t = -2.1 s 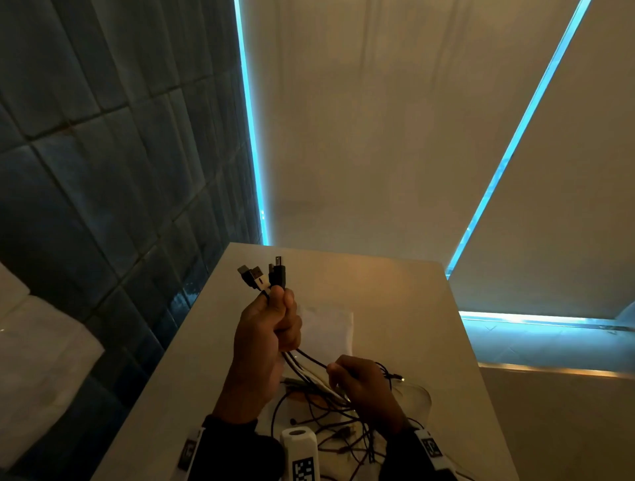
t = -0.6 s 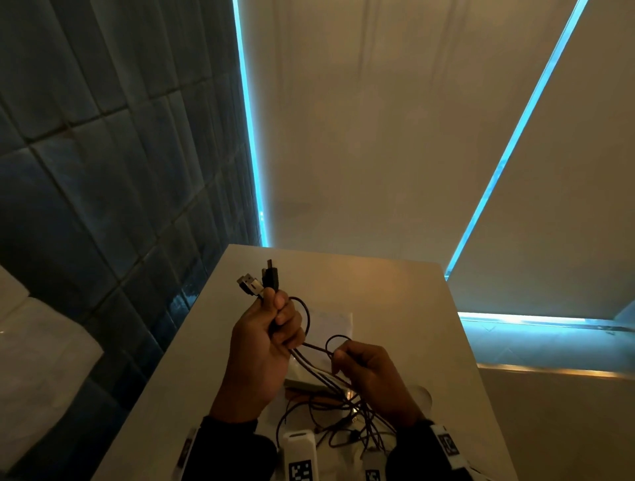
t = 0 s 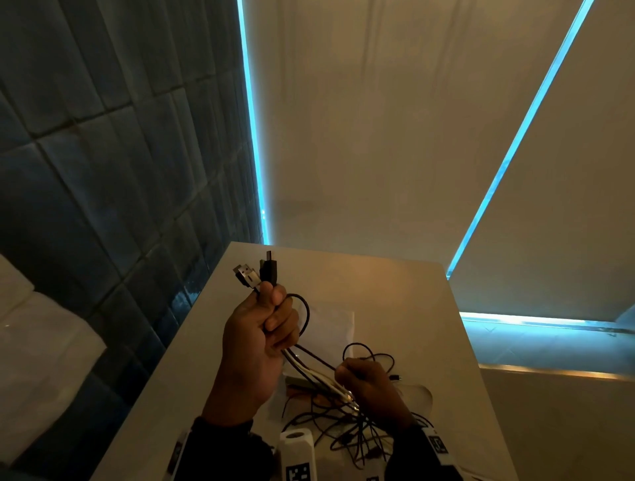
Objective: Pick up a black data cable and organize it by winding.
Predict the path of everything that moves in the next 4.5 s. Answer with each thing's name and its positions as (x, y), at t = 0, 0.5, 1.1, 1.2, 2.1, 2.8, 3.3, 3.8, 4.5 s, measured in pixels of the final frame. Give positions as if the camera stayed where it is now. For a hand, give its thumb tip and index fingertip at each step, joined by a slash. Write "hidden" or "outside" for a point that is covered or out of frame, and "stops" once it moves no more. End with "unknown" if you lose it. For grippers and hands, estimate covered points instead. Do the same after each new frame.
bundle of black and white cables: (272, 315) (265, 314) (298, 330) (296, 327) (269, 315) (262, 314) (298, 329) (290, 315) (274, 315)
left hand: (268, 283)/(280, 306) (259, 278)/(270, 299) (296, 297)/(307, 313) (296, 292)/(307, 310) (265, 277)/(273, 297) (259, 276)/(267, 295) (293, 296)/(304, 310) (284, 281)/(293, 304) (271, 277)/(282, 301)
right hand: (335, 368)/(342, 387) (345, 385)/(347, 405) (342, 336)/(339, 350) (343, 338)/(341, 355) (349, 369)/(353, 391) (360, 357)/(358, 375) (339, 340)/(330, 346) (347, 358)/(341, 367) (346, 378)/(348, 397)

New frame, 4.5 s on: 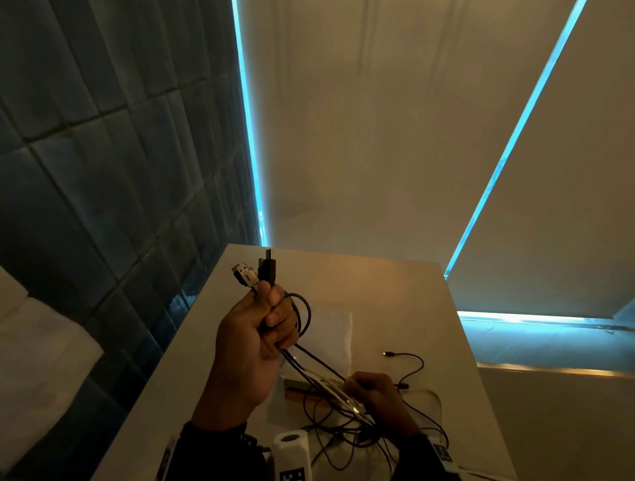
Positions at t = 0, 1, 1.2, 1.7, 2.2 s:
bundle of black and white cables: (270, 317) (301, 323) (289, 315) (290, 321) (252, 313)
left hand: (266, 280)/(277, 304) (290, 289)/(302, 306) (279, 281)/(289, 301) (286, 289)/(296, 309) (253, 275)/(264, 294)
right hand: (344, 380)/(346, 399) (328, 347)/(320, 361) (332, 348)/(327, 365) (405, 341)/(412, 365) (581, 408)/(576, 429)

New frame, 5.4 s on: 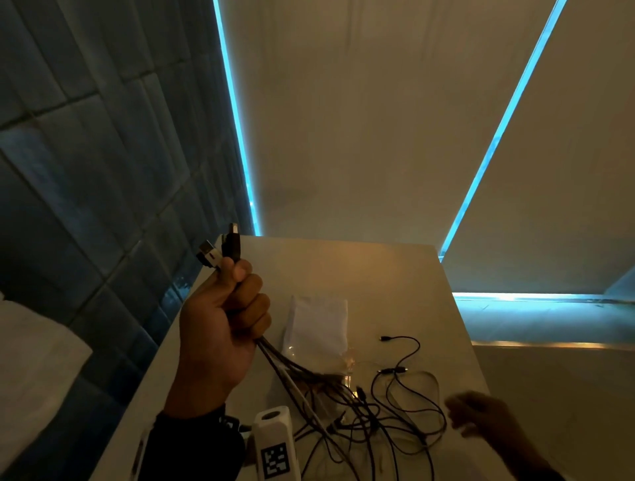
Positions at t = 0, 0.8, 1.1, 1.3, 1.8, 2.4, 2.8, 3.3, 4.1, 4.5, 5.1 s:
bundle of black and white cables: (241, 305) (276, 316) (306, 322) (320, 324) (308, 320) (298, 318) (285, 315) (276, 314) (281, 310) (279, 312) (269, 310)
black data cable: (379, 378) (376, 365) (370, 341) (353, 317) (336, 320) (329, 332) (329, 351) (323, 345) (309, 343) (312, 360) (310, 368)
left hand: (231, 260)/(241, 282) (276, 274)/(283, 294) (324, 291)/(322, 305) (340, 297)/(341, 311) (318, 285)/(322, 305) (291, 279)/(309, 296) (280, 277)/(291, 301) (270, 274)/(284, 298) (271, 275)/(285, 296) (277, 275)/(287, 303) (263, 274)/(275, 298)
right hand: (449, 404)/(447, 411) (372, 347)/(374, 356) (367, 308)/(363, 312) (352, 301)/(347, 308) (343, 321)/(337, 345) (334, 332)/(339, 358) (338, 348)/(343, 371) (337, 348)/(338, 367) (317, 339)/(321, 364) (319, 359)/(327, 380) (319, 370)/(324, 390)

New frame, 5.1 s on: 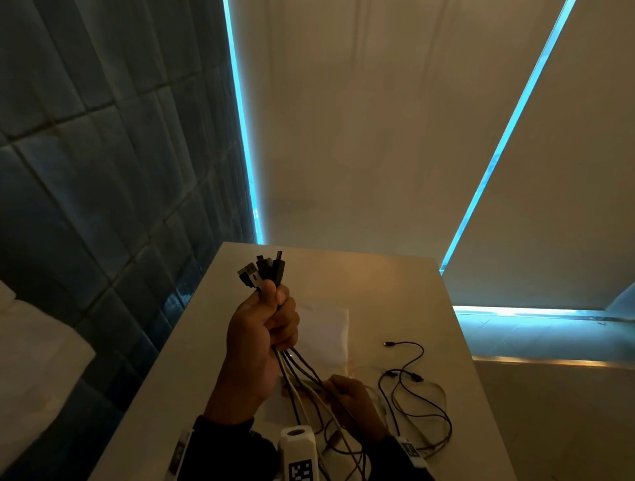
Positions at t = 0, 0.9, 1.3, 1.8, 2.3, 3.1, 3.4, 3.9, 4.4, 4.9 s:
bundle of black and white cables: (274, 315) (284, 321) (278, 318) (268, 317) (261, 318) (284, 320) (279, 316) (271, 317) (265, 317) (273, 320)
black data cable: (314, 373) (315, 316) (300, 316) (292, 312) (285, 312) (302, 310) (301, 309) (295, 310) (289, 310) (292, 316)
left hand: (269, 280)/(280, 304) (277, 283)/(291, 308) (271, 280)/(285, 300) (261, 280)/(272, 298) (252, 279)/(263, 299) (275, 284)/(291, 303) (270, 280)/(284, 299) (266, 281)/(275, 303) (257, 279)/(267, 301) (267, 286)/(279, 302)
right hand: (320, 379)/(325, 399) (309, 339)/(321, 353) (312, 341)/(325, 367) (313, 358)/(322, 384) (334, 353)/(332, 372) (306, 326)/(307, 343) (306, 334)/(313, 353) (314, 351)/(316, 370) (327, 371)/(325, 385) (320, 308)/(316, 319)

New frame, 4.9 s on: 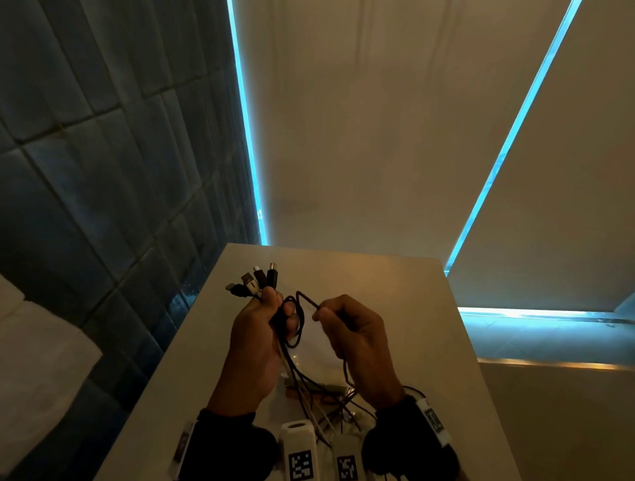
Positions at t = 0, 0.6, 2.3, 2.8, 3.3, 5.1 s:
black data cable: (295, 317) (300, 314) (373, 344) hidden hidden hidden
right hand: (323, 309)/(318, 320) (308, 341)/(305, 358) (477, 369)/(470, 382) unknown

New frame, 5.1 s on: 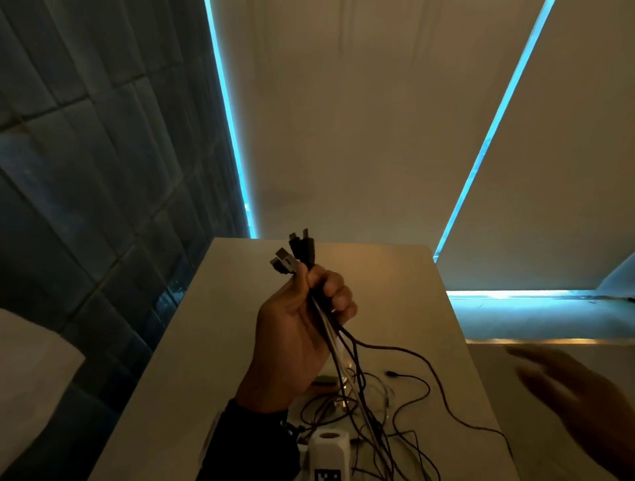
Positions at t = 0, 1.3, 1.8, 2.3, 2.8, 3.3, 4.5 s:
bundle of black and white cables: hidden hidden (273, 302) (274, 306) (304, 328) (299, 324) (288, 317)
thin black data cable: (408, 403) (408, 403) (408, 403) (411, 371) (358, 318) (321, 313) (319, 341)

